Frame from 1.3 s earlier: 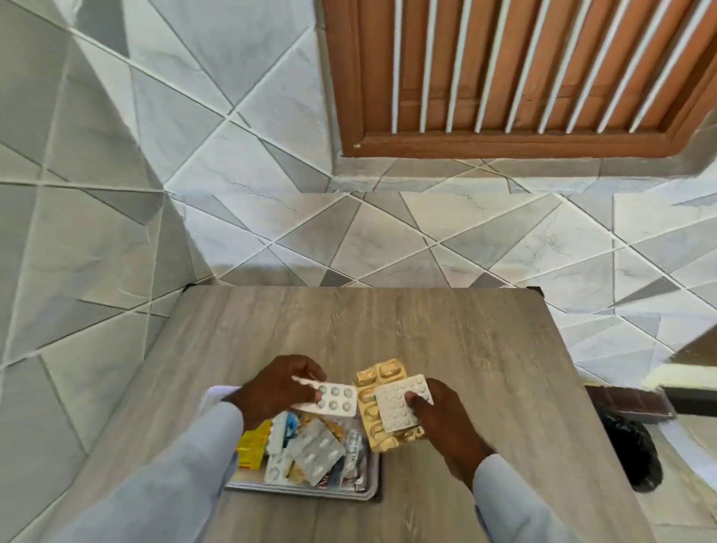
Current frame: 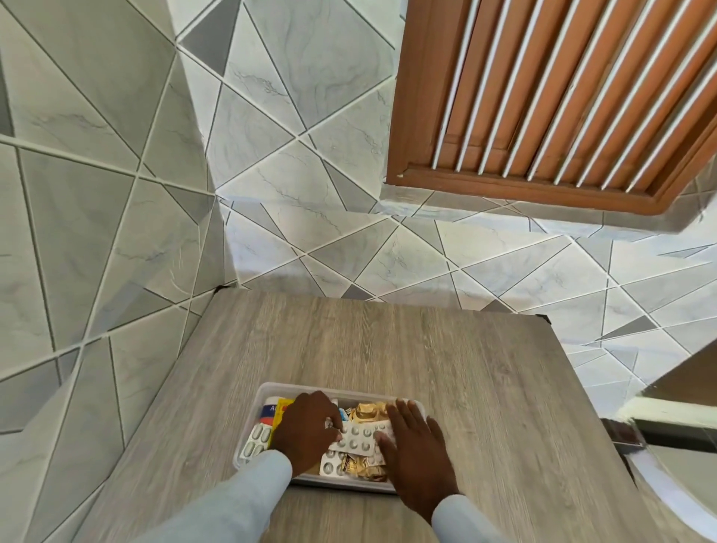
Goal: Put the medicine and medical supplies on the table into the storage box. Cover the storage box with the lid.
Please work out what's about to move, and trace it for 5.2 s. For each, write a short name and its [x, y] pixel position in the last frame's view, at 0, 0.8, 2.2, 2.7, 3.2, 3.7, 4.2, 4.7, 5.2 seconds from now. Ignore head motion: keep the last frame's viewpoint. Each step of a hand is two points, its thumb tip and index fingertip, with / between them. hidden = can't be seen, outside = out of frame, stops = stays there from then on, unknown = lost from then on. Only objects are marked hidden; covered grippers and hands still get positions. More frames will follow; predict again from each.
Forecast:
white pill blister strip: [358, 438] [346, 417] [346, 417] hidden hidden hidden hidden hidden hidden
bunch of gold and white blister packs: [375, 421] [402, 401] [402, 401] hidden hidden hidden hidden hidden hidden
clear plastic storage box: [330, 437] [362, 426] [352, 427] [352, 427] [352, 427] [352, 427] [352, 427] hidden hidden
dark grey box lid: [334, 485] [334, 485] [306, 374] [325, 424] [352, 420] [354, 415] [353, 394] [354, 418] [355, 418]
left hand: [342, 430]/[341, 430] [241, 419]/[244, 415] [344, 336]/[329, 309] [272, 381]/[247, 375] [270, 410]/[271, 383] [280, 414]/[272, 379] [279, 385]/[282, 373] [277, 413]/[279, 387] [291, 427]/[295, 393]
right hand: [385, 430]/[390, 400] [451, 422]/[443, 434] [325, 405]/[337, 360] [393, 424]/[399, 388] [428, 431]/[440, 414] [441, 418]/[435, 417] [440, 385]/[434, 372] [441, 419]/[436, 400] [411, 418]/[418, 390]

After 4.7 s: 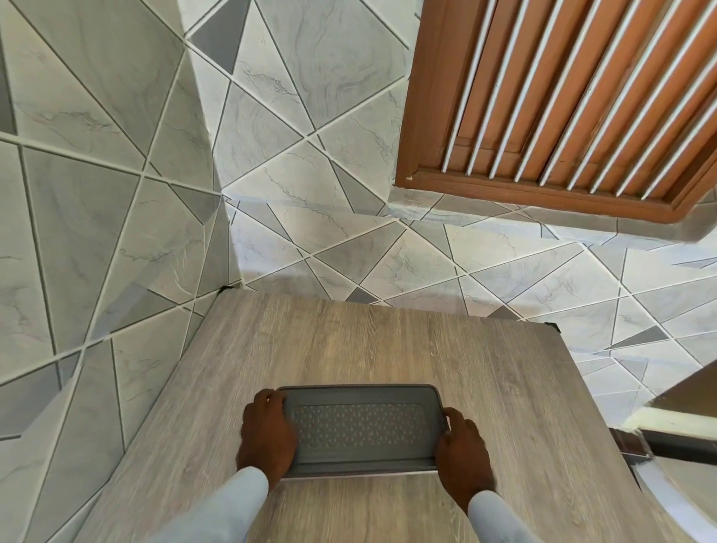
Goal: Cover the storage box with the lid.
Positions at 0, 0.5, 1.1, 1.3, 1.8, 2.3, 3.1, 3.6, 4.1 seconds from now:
left hand: [280, 421]/[282, 393] [293, 435]/[298, 400] [358, 425]/[347, 385] [356, 420]/[345, 380] [382, 431]/[375, 396] [318, 410]/[296, 380] [307, 412]/[289, 375] stops
right hand: [447, 431]/[443, 411] [417, 429]/[424, 399] [380, 426]/[399, 385] [378, 417]/[398, 381] [392, 423]/[403, 386] [392, 417]/[415, 385] [399, 412]/[424, 382] [401, 419]/[428, 394] [400, 422]/[428, 394]

